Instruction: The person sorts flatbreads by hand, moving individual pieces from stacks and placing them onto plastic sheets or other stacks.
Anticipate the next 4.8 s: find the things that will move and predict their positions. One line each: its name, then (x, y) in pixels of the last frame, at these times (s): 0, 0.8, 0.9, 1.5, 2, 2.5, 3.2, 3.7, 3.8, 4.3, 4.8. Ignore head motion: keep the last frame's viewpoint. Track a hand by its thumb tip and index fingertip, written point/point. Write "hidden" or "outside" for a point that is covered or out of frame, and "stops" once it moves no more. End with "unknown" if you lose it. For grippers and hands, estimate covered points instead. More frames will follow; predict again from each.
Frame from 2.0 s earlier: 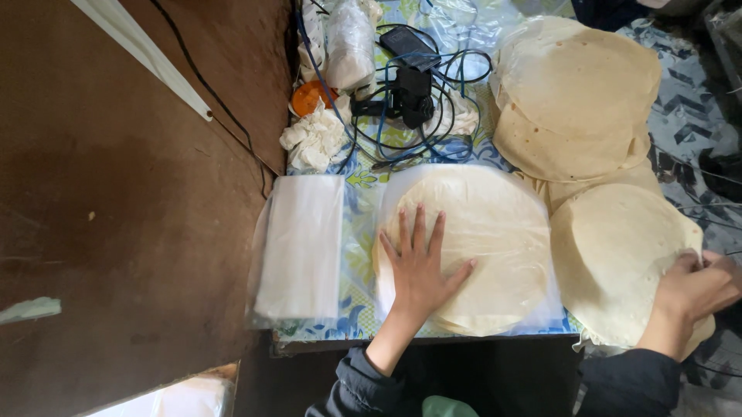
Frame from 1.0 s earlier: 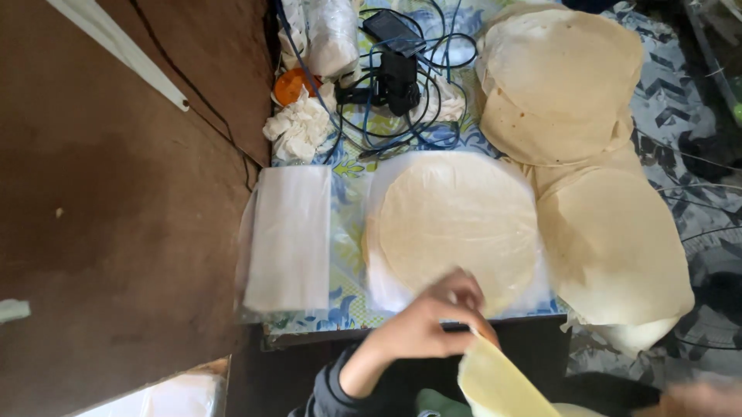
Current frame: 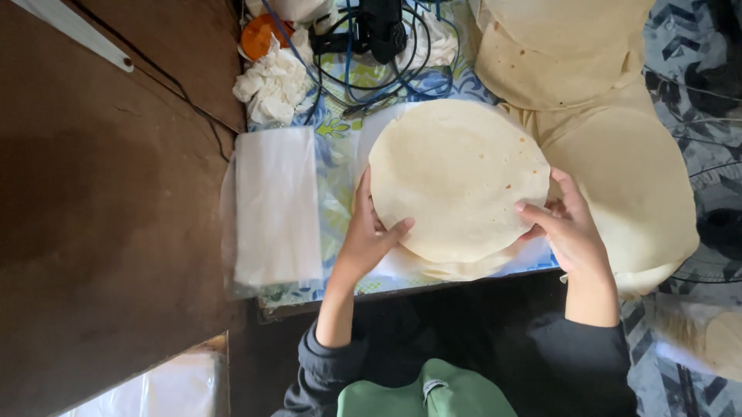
clear plastic sheet: (276, 206) (277, 208) (293, 206) (456, 222) (476, 230) (442, 198) (444, 185) (448, 192) (447, 190) (454, 193) (454, 193)
left hand: (411, 223)/(371, 167) (296, 249)/(287, 230) (306, 247)/(303, 227) (420, 274)/(403, 229) (418, 253)/(420, 252) (361, 192)/(371, 210) (362, 194)/(366, 200) (373, 230)/(371, 227) (379, 233)/(372, 228) (392, 226)/(384, 183) (462, 208)/(412, 153)
right hand: (521, 209)/(532, 173) (513, 215)/(536, 177) (497, 215)/(507, 189) (465, 255)/(453, 236) (507, 223)/(472, 206) (508, 198)/(507, 203) (524, 184)/(543, 149) (524, 224)/(527, 195) (522, 227)/(527, 196) (523, 213)/(539, 176) (535, 181)/(563, 151)

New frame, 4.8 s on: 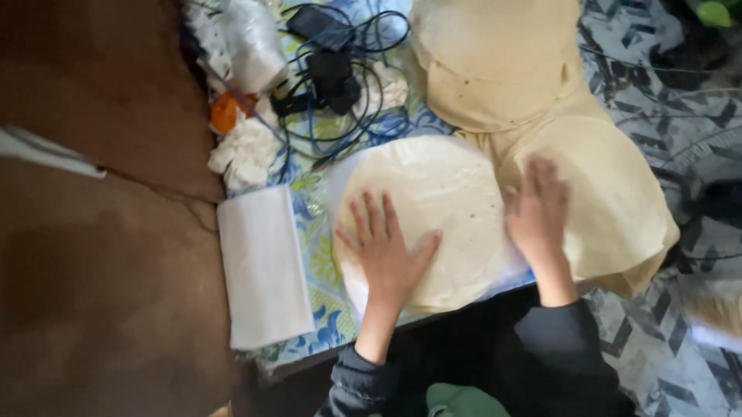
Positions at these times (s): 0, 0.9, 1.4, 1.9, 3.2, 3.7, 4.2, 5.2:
round thin flatbread: (591, 199) (564, 206) (533, 268) (476, 380) (434, 215) stops
clear plastic sheet: (264, 268) (264, 268) (264, 268) (264, 268) (264, 268) (264, 268) (259, 265) (310, 247)
left hand: (438, 233)/(382, 191) (433, 230)/(385, 192) (437, 229)/(388, 188) (446, 336)/(450, 320) (361, 223)/(350, 244) (290, 284)/(252, 283) (293, 283)/(272, 285) (328, 293)/(315, 296)
right hand: (506, 193)/(524, 161) (590, 203)/(588, 206) unknown

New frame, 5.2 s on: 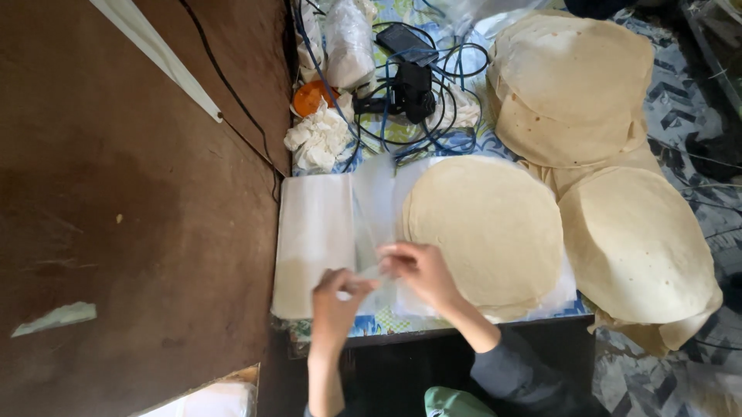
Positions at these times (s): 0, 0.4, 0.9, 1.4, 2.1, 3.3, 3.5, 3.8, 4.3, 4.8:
clear plastic sheet: (365, 237) (363, 248) (481, 234) (479, 228) (474, 227) (483, 230) (481, 230) (480, 237) stops
left hand: (373, 284)/(360, 285) (354, 290)/(357, 269) (352, 277)/(348, 259) (433, 241)/(410, 205) (415, 194)/(364, 166) (423, 279)/(395, 232) (427, 280)/(401, 237) (456, 249)/(448, 202) (414, 240)/(393, 213) (411, 241)/(410, 221)
right hand: (387, 264)/(380, 255) (377, 267)/(368, 245) (553, 229)/(548, 208) (506, 250)/(504, 249) (541, 204)/(539, 200) (556, 275)/(556, 255) (554, 276)/(552, 263) (529, 249)/(548, 217) (565, 244)/(597, 220) (578, 275)/(581, 235)

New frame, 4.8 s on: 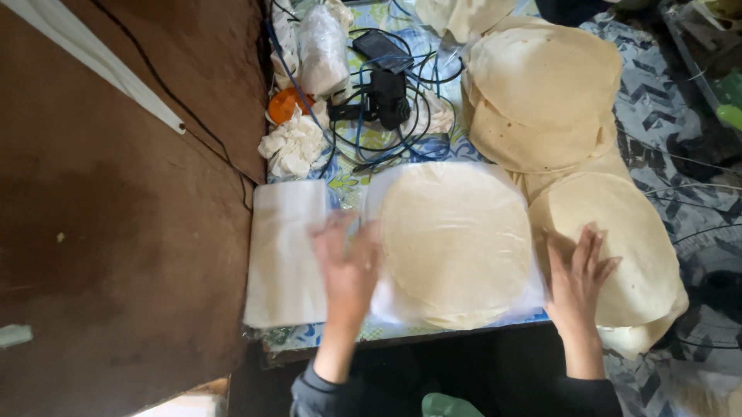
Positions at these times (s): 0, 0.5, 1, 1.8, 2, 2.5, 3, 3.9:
round thin flatbread: (605, 250) (605, 250) (605, 250) (605, 248) (604, 248) (595, 257) (552, 391) (452, 233)
left hand: (375, 247)/(372, 227) (484, 248)/(477, 216) (482, 249)/(475, 216) (481, 249)/(474, 217) (481, 248)/(475, 217) (494, 259)/(469, 209) (509, 385)/(522, 358) (387, 221)/(381, 219)
right hand: (547, 274)/(547, 236) (543, 266)/(552, 257) (645, 229)/(650, 220) (662, 236)/(657, 232) (636, 228)/(643, 238) (625, 274)/(626, 270) (650, 250)/(646, 246) (508, 226)/(511, 212)

